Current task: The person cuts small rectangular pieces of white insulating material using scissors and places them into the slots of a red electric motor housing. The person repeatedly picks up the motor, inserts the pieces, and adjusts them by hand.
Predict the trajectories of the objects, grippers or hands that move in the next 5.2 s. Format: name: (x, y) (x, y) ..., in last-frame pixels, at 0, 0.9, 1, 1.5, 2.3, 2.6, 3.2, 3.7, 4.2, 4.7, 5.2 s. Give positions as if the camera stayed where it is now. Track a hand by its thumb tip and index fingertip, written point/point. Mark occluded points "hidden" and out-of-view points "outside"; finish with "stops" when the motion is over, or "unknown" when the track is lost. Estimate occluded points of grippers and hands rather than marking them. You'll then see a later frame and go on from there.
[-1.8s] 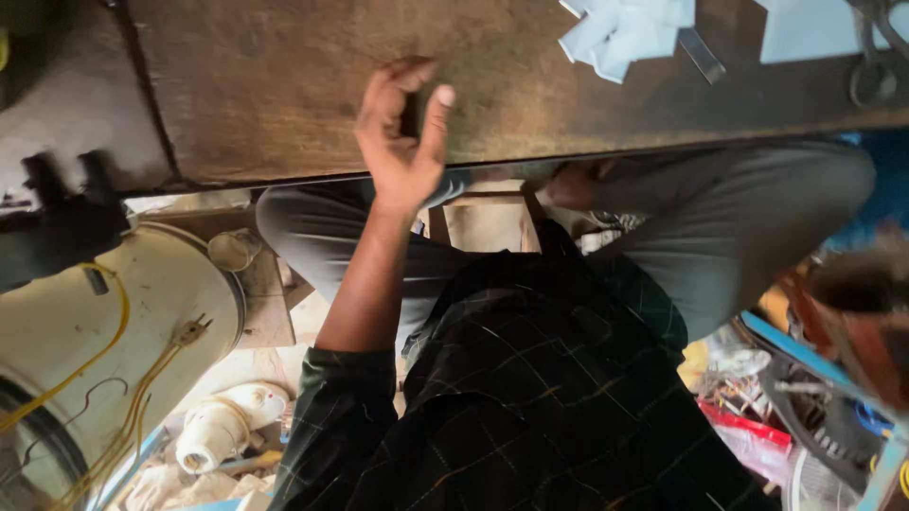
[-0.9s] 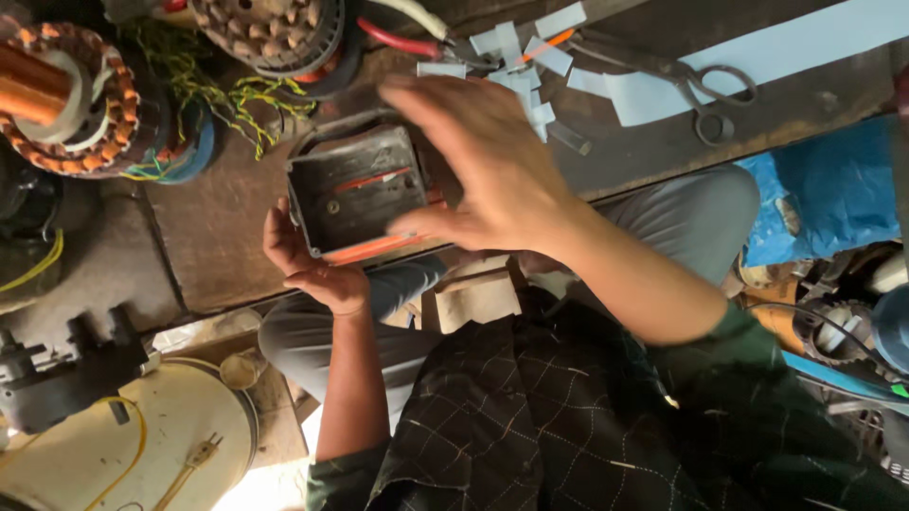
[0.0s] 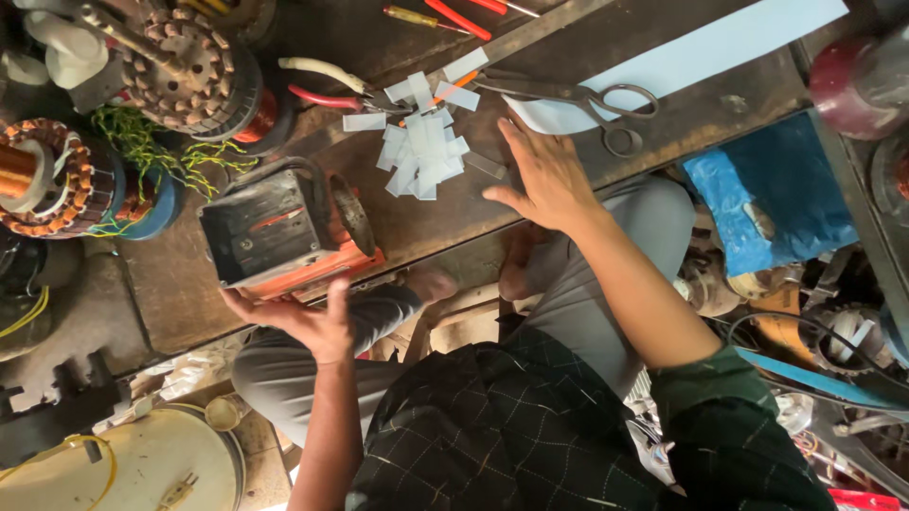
red electric motor housing: (287, 230) (283, 229) (285, 235) (279, 245) (279, 245) (279, 245) (279, 245) (262, 263) (276, 266) (307, 245) (321, 234)
small white insulation piece: (501, 121) (516, 140) (517, 139) (563, 171) (393, 366) (402, 344) hidden hidden hidden hidden hidden
left hand: (340, 284)/(224, 291) (369, 264)/(227, 284) (369, 278)/(220, 279) (331, 313)/(245, 308) (391, 378)/(385, 362) (399, 353)/(394, 343) (396, 348)/(387, 347) (158, 352)/(178, 297) (236, 318)/(243, 285) (276, 295)/(271, 254) (281, 284)/(264, 239)
right hand: (486, 194)/(508, 121) (493, 168)/(508, 117) (496, 161)/(511, 114) (542, 212)/(539, 187) (403, 368)/(379, 340) (417, 348)/(395, 316) (408, 342)/(396, 331) (352, 260)/(351, 248) (348, 260)/(348, 249) (369, 250)/(369, 230) (376, 243)/(366, 229)

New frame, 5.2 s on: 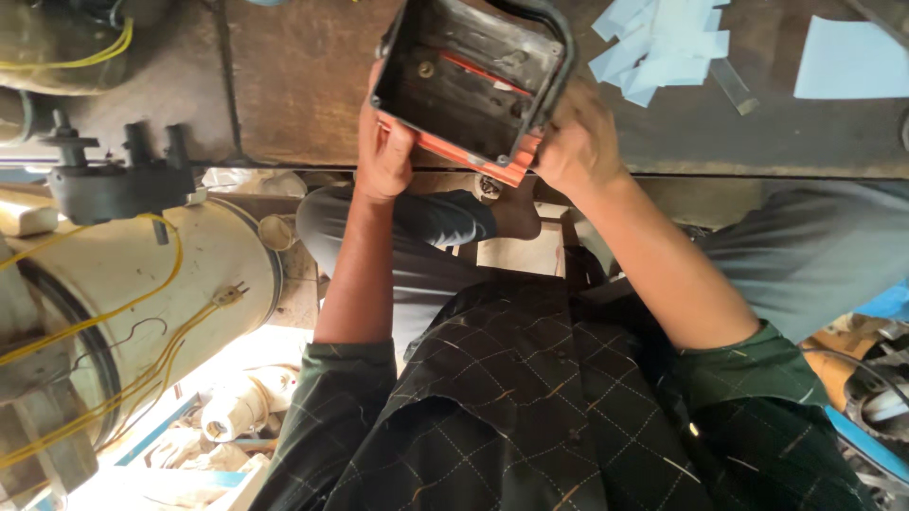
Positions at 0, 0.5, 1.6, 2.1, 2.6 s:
red electric motor housing: (472, 88) (469, 82) (463, 88) (436, 91) (423, 113)
left hand: (401, 129)/(389, 61) (405, 133)/(394, 64) (398, 136)/(395, 89) (373, 133)/(373, 87) (389, 232)/(387, 218)
right hand: (525, 126)/(523, 103) (528, 116)/(524, 92) (507, 132)/(517, 109) unknown

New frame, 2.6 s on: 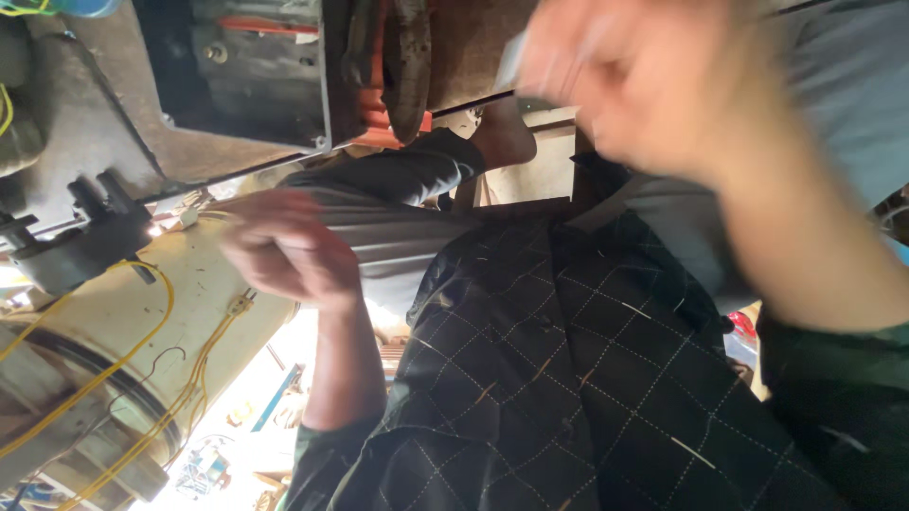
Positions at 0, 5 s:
left hand: (300, 223)/(296, 206) (217, 49)/(186, 66)

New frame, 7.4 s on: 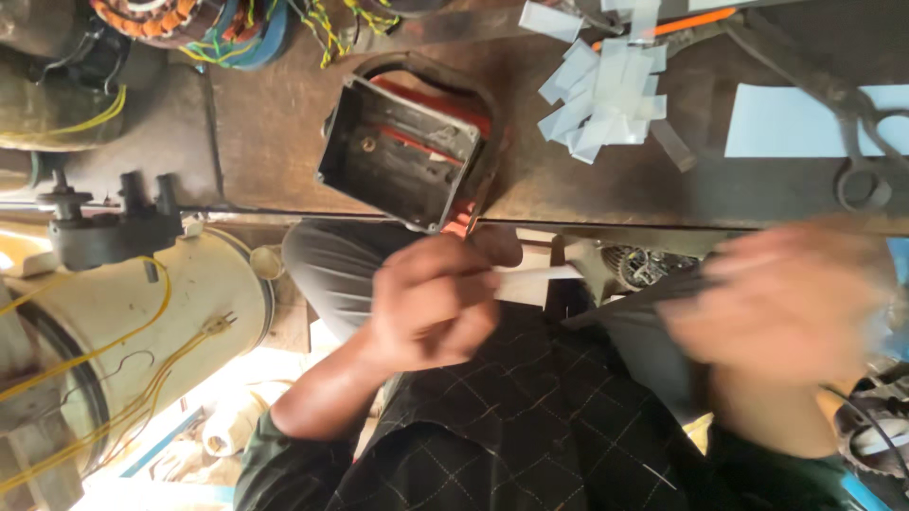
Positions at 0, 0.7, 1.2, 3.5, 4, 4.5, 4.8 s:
red electric motor housing: (409, 149) (409, 149) (412, 169) (436, 184) (473, 186) (509, 133) (515, 131)
left hand: (482, 287)/(480, 286) (495, 303)/(497, 275) (485, 184)/(444, 161) unknown
right hand: (671, 259)/(688, 241) (500, 281)/(503, 271) unknown

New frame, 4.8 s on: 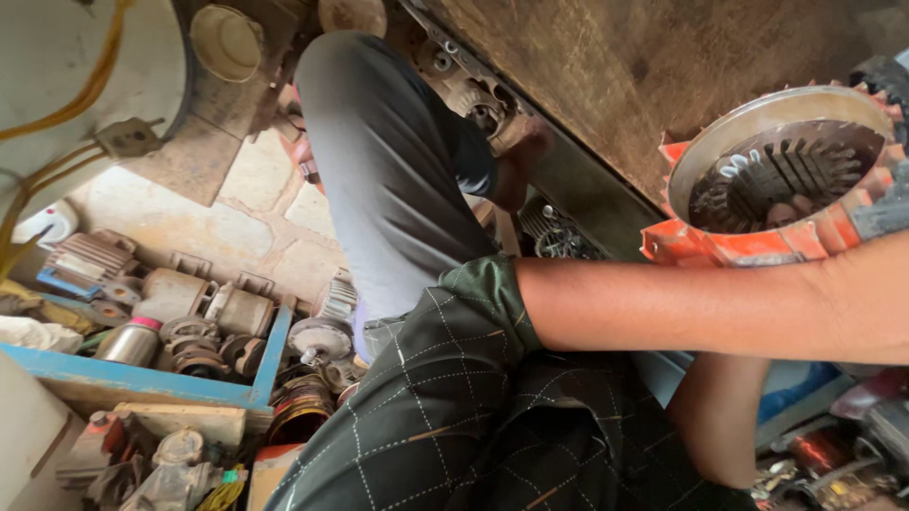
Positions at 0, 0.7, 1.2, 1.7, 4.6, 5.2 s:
red electric motor housing: (781, 177) (787, 183) (716, 173) (711, 158) (705, 136) (783, 200)
left hand: outside outside outside/(894, 273) outside/(884, 218) (719, 121)/(656, 52) (724, 289)/(781, 255)
right hand: (737, 222)/(722, 195) (755, 237)/(714, 214) (787, 183)/(732, 152) (696, 155)/(716, 133) (845, 170)/(885, 154) (870, 128)/(900, 111)

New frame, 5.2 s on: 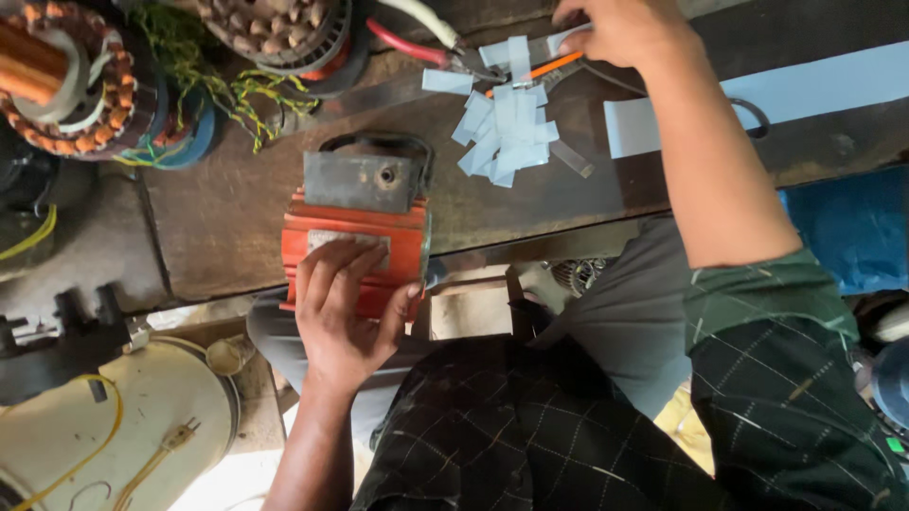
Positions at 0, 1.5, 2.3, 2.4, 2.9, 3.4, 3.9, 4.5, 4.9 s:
red electric motor housing: (358, 227) (364, 240) (350, 267) (357, 264) (382, 240) (361, 243) (370, 240) (378, 234) (377, 236)
small white insulation piece: (568, 40) (461, 302) hidden hidden hidden hidden hidden hidden hidden
left hand: (413, 284)/(380, 252) (409, 323)/(393, 303) (299, 338)/(283, 281) (306, 335)/(289, 275) (334, 320)/(311, 244) (319, 323)/(305, 249) (327, 315)/(310, 243) (330, 316)/(322, 241) (328, 319)/(312, 247)
right hand: (563, 46)/(565, 20) (460, 309)/(461, 289) (400, 270)/(395, 249) (405, 269)/(397, 243) (422, 269)/(413, 235) (435, 272)/(419, 244) (410, 261)/(409, 225) (409, 258)/(407, 236) (566, 104)/(563, 96)

